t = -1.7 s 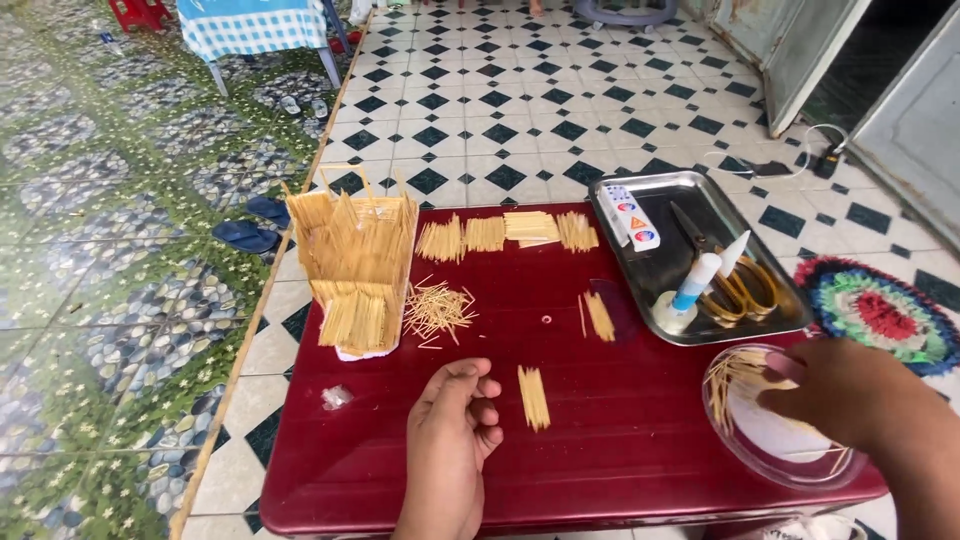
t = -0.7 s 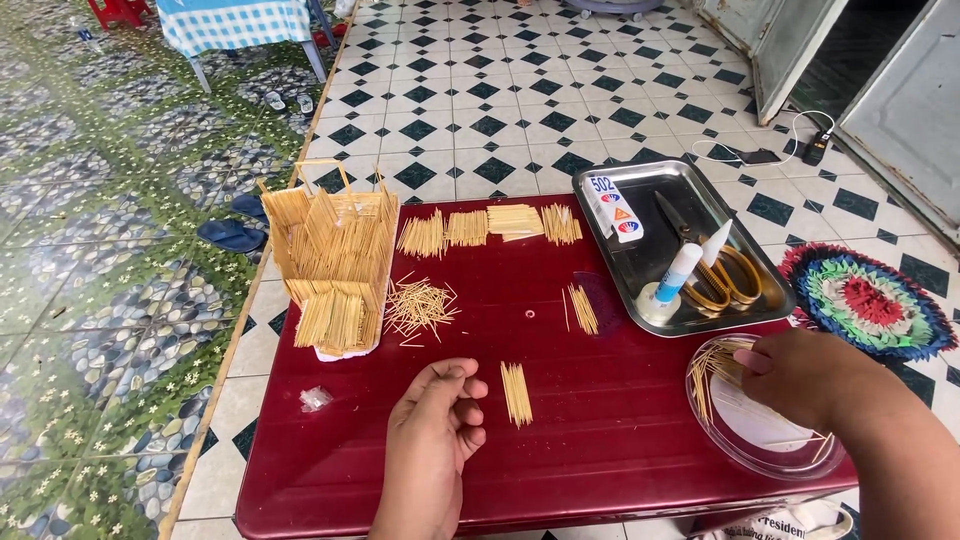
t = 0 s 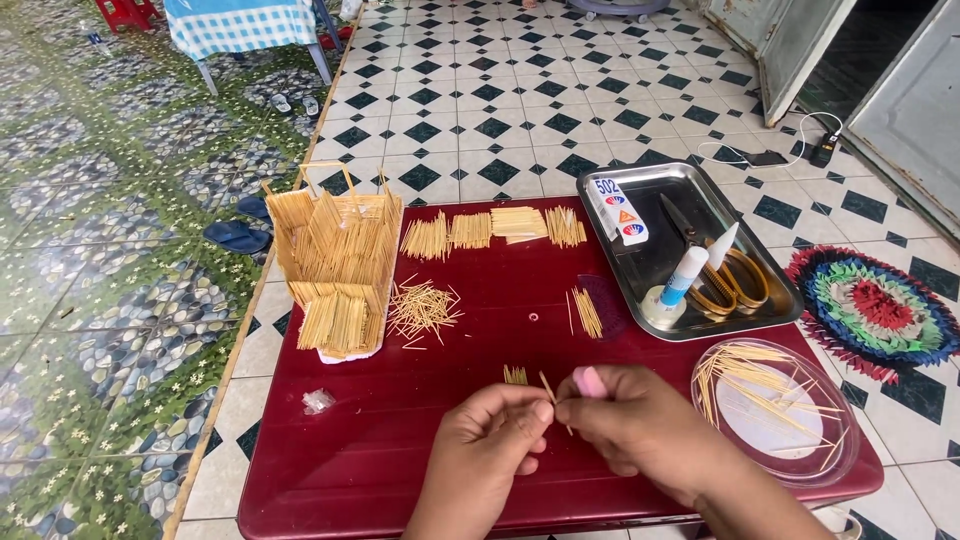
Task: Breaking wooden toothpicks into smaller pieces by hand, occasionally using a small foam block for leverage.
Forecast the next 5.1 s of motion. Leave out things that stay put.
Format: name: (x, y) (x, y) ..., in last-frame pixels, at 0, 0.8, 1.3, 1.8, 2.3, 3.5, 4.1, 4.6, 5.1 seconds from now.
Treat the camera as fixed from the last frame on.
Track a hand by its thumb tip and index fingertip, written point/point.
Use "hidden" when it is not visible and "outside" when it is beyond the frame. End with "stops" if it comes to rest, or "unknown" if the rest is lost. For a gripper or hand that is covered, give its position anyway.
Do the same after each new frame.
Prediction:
small pink foam block: (590, 382) (564, 367) (593, 361) (616, 336) (614, 332) (557, 407) (576, 367) (580, 364) (587, 360)
wooden toothpick: (555, 402) (512, 383) (474, 362) (472, 361) hidden (552, 410) stops
left hand: (544, 414)/(553, 409) (514, 404)/(519, 380) (474, 379)/(492, 375) (472, 378)/(490, 375) (422, 519)/(432, 533) (553, 443)/(561, 440) (546, 441)/(553, 430) (541, 439)/(552, 429) (546, 446)/(559, 445)
right hand: (565, 412)/(562, 418) (580, 369)/(558, 382) (599, 353)/(571, 370) (635, 345)/(612, 348) (626, 345)/(604, 344) (566, 413)/(563, 432) (574, 381)/(572, 399) (577, 376)/(574, 392) (584, 373)/(586, 395)

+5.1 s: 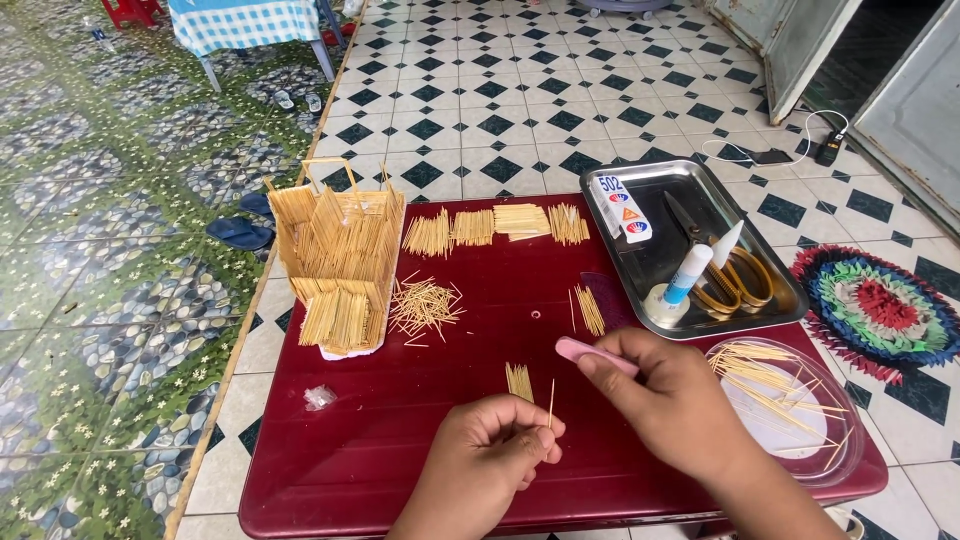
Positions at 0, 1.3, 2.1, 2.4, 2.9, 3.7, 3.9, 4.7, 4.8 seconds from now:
small pink foam block: (588, 354) (556, 402) (564, 393) (565, 384) (555, 405) (560, 383) (594, 334) (580, 403) (578, 405)
left hand: (546, 440)/(559, 439) (538, 425)/(546, 427) (537, 422)/(554, 429) (536, 433)/(553, 440) (545, 432)/(545, 441) (544, 438)/(550, 435) (540, 435)/(545, 435) (539, 415)/(549, 427) (541, 417)/(549, 428)
right hand: (584, 367)/(586, 389) (569, 410)/(560, 424) (576, 398)/(580, 423) (562, 392)/(573, 414) (560, 411)/(567, 436) (564, 386)/(567, 413) (598, 342)/(590, 368) (547, 469)/(534, 369) (548, 473)/(531, 374)

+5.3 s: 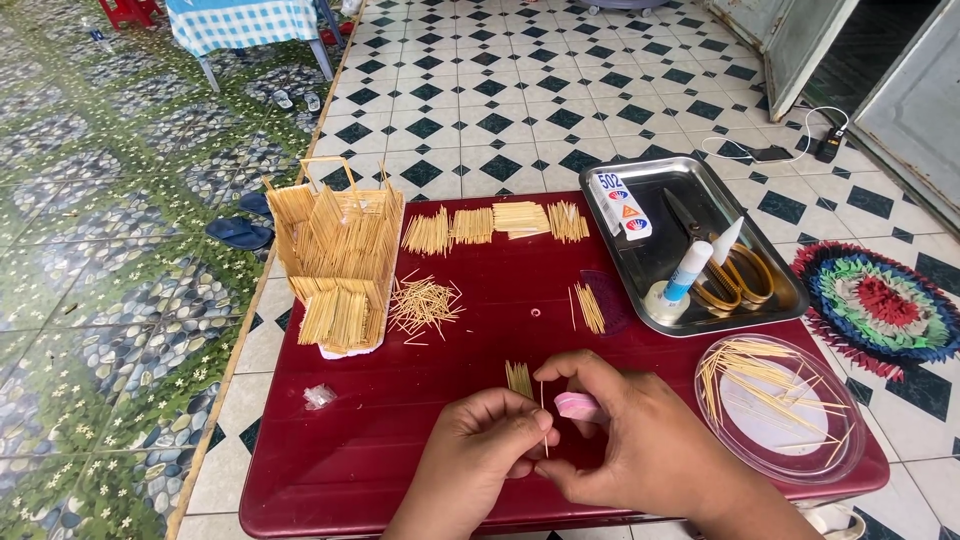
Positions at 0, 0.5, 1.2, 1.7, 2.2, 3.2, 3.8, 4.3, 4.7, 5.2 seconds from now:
small pink foam block: (576, 405) (577, 404) (581, 403) (588, 404) (532, 351) (704, 299) (760, 362) (694, 336) (585, 377) (593, 392)
wooden toothpick: (545, 418) (544, 419) (544, 418) (526, 404) (498, 348) hidden hidden hidden hidden hidden
wooden toothpick: hidden hidden hidden hidden hidden hidden hidden (644, 332) (544, 383) (526, 397)
left hand: (543, 422)/(552, 432) (541, 423)/(548, 434) (539, 422)/(546, 434) (517, 408)/(528, 419) (451, 376)/(466, 356) (429, 373)/(450, 354) (440, 374)/(459, 359) (484, 384)/(506, 377) (551, 422)/(538, 387) (526, 409)/(541, 396)
right hand: (557, 478)/(545, 382) (558, 478)/(549, 384) (564, 476)/(554, 390) (551, 444)/(542, 374) (517, 364)/(520, 355) (680, 315)/(695, 335) (750, 383)/(775, 393) (672, 364)/(660, 358) (556, 390)/(545, 399) (554, 431)/(543, 373)

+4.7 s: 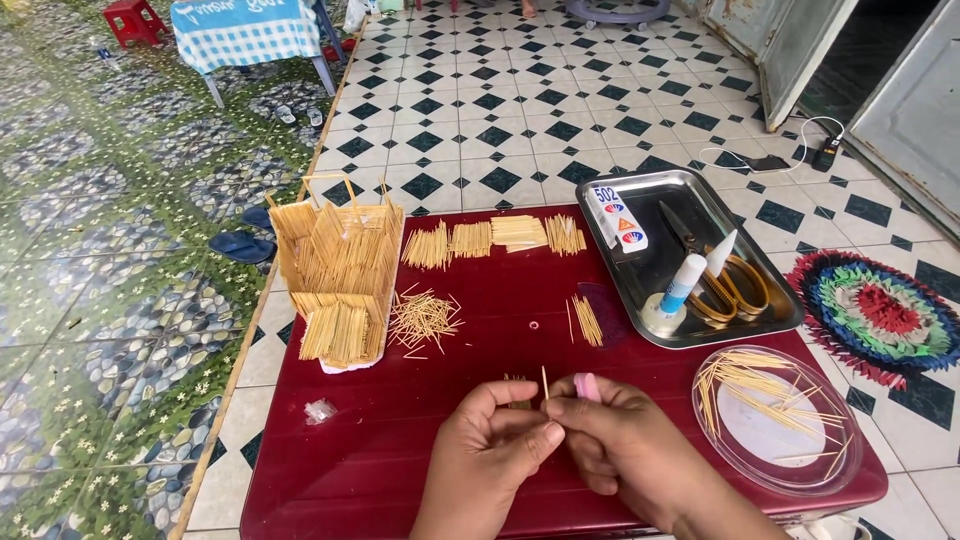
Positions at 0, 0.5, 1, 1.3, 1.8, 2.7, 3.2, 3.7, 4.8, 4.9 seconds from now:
small pink foam block: (586, 388) (594, 404) (577, 429) (575, 427) (575, 424) (570, 409) (577, 393) (578, 416) (573, 433) (569, 432)
wooden toothpick: (546, 395) (528, 408) (543, 427) (542, 428) (544, 426) (544, 410) (549, 413) (551, 425) (521, 404) (520, 404)
left hand: (553, 434)/(540, 399) (528, 421)/(543, 408) (544, 433)/(558, 432) (542, 433)/(554, 441) (544, 433)/(553, 441) (547, 437)/(550, 429) (551, 445)/(555, 441) (551, 437)/(562, 451) (529, 421)/(536, 428) (531, 419)/(539, 429)
right hand: (558, 402)/(547, 411) (556, 443)/(545, 385) (550, 488)/(534, 386) (553, 487)/(543, 389) (554, 485)/(543, 389) (583, 423)/(571, 436) (583, 404)/(587, 433) (578, 421)/(580, 446) (577, 444)/(560, 449) (574, 440)/(565, 454)

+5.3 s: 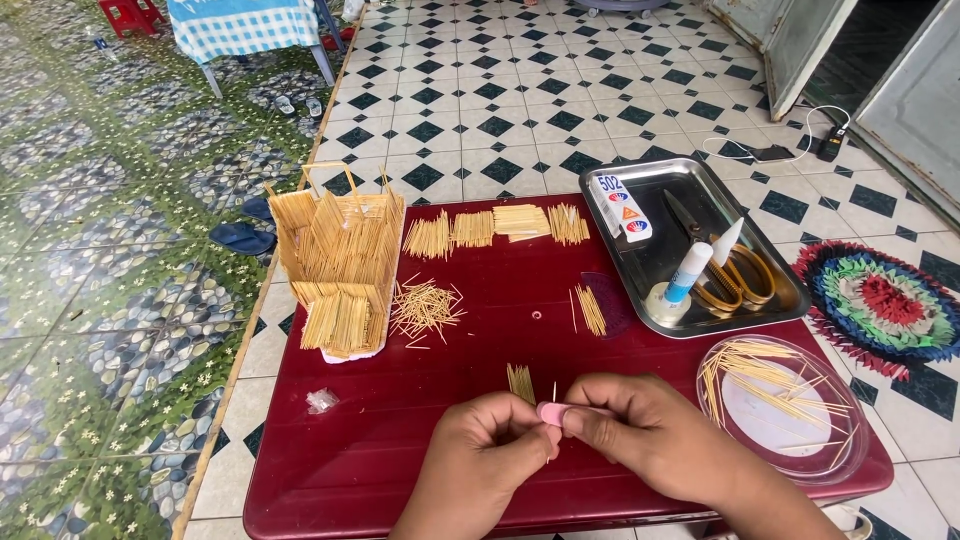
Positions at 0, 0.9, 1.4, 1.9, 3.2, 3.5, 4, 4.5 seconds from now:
small pink foam block: (557, 414) (575, 376) (591, 351) (585, 408) stops
wooden toothpick: (554, 408) (546, 427) stops
right hand: (569, 418)/(567, 443) (572, 388)/(584, 421) (596, 364)/(585, 384) (551, 485)/(547, 368) (558, 484)/(551, 388) (561, 483)/(551, 387) (565, 482)/(557, 390) (567, 482)/(558, 390)

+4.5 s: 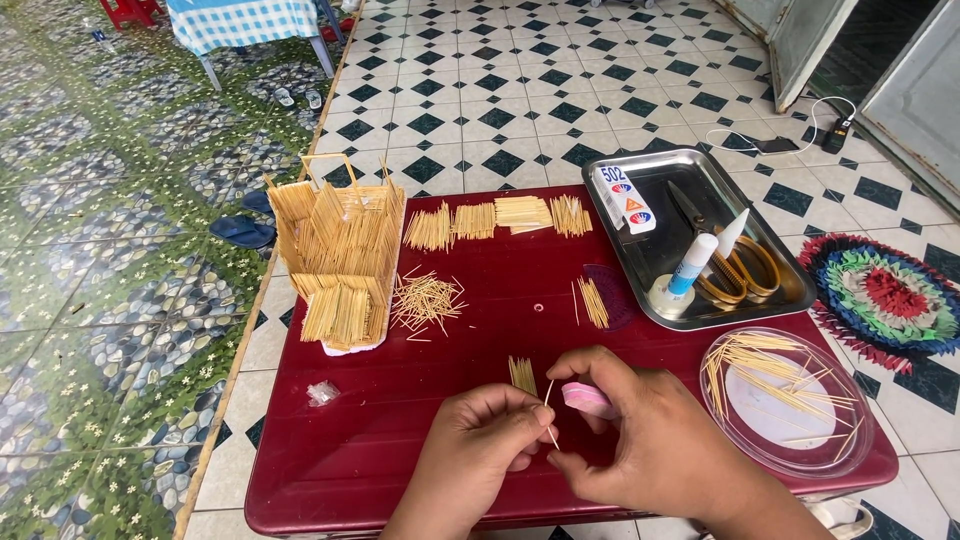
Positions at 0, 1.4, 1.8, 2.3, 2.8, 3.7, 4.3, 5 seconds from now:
small pink foam block: (583, 397) (604, 387) (587, 413) (591, 397) (749, 314) (782, 340) (776, 341) (760, 351)
wooden toothpick: (546, 413) (524, 395) (539, 402) (451, 320) hidden hidden hidden hidden
left hand: (543, 416)/(551, 428) (519, 397)/(530, 406) (524, 397)/(535, 403) (437, 329)/(447, 326) (429, 357)/(441, 328) (441, 363)/(458, 336) (446, 364)/(462, 337) (458, 367)/(475, 342)
right hand: (569, 471)/(560, 380) (570, 456)/(566, 360) (559, 435)/(552, 399) (564, 410)/(562, 381) (740, 336)/(753, 347) (774, 372)/(788, 373) (760, 364)/(782, 375) (754, 363)/(768, 377)

